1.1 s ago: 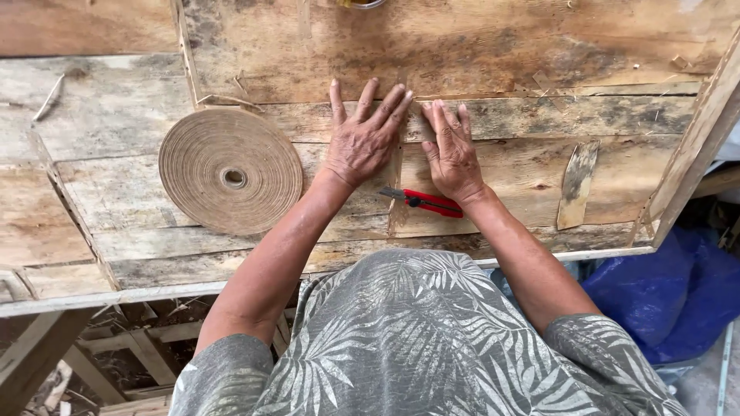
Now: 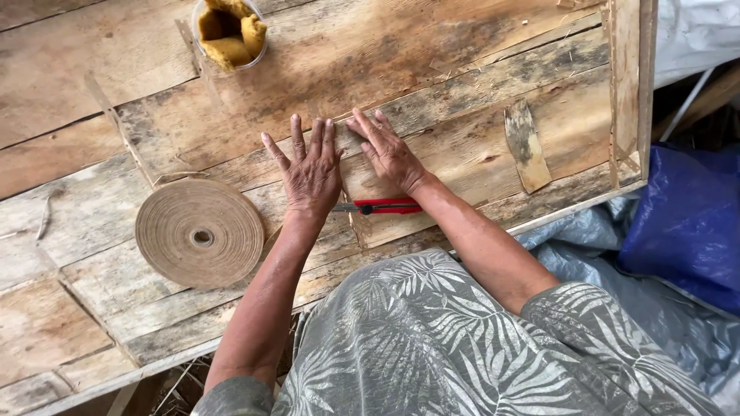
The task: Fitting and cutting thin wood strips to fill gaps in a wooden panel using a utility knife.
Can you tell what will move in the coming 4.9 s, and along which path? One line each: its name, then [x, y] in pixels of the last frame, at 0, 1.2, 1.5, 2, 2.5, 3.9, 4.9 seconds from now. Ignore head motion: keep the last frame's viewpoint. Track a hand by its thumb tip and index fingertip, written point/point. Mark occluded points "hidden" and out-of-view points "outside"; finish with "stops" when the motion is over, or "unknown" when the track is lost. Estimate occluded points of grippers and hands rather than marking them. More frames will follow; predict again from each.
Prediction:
red utility knife: [379, 207] [370, 210] [393, 212] [498, 193] [545, 162] [552, 133] [553, 129]
left hand: [341, 151]/[329, 121] [348, 149]/[333, 119] [346, 151]/[331, 120] [352, 169]/[338, 138] [390, 235]/[365, 224] [412, 218]/[396, 184] [404, 229]/[432, 205]
right hand: [362, 142]/[354, 110] [379, 215]/[374, 200] [397, 216]/[393, 201] [482, 203]/[501, 194] [538, 169]/[556, 149] [523, 162]/[556, 148] [523, 148]/[545, 139]

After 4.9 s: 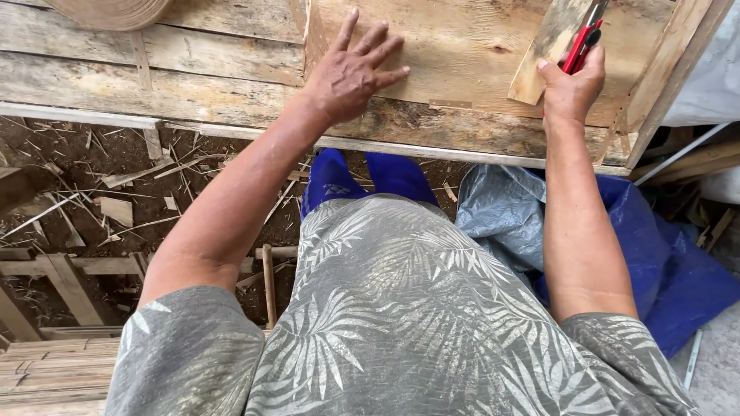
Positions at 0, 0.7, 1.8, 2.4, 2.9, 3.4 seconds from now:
red utility knife: [584, 42] [581, 43] [476, 85] [495, 109] [500, 97] [500, 97]
short weathered wood strip: [552, 44] [548, 45] [543, 60] stops
left hand: [365, 86]/[409, 70] [396, 86]/[404, 61] [442, 103]/[437, 101] [437, 103]/[432, 109] [437, 98]/[430, 102] [426, 99]/[434, 98]
right hand: [538, 60]/[569, 52] [540, 59]/[567, 51] [456, 108]/[471, 93] [482, 126]/[500, 111] [444, 114]/[446, 104] [440, 103]/[444, 105]

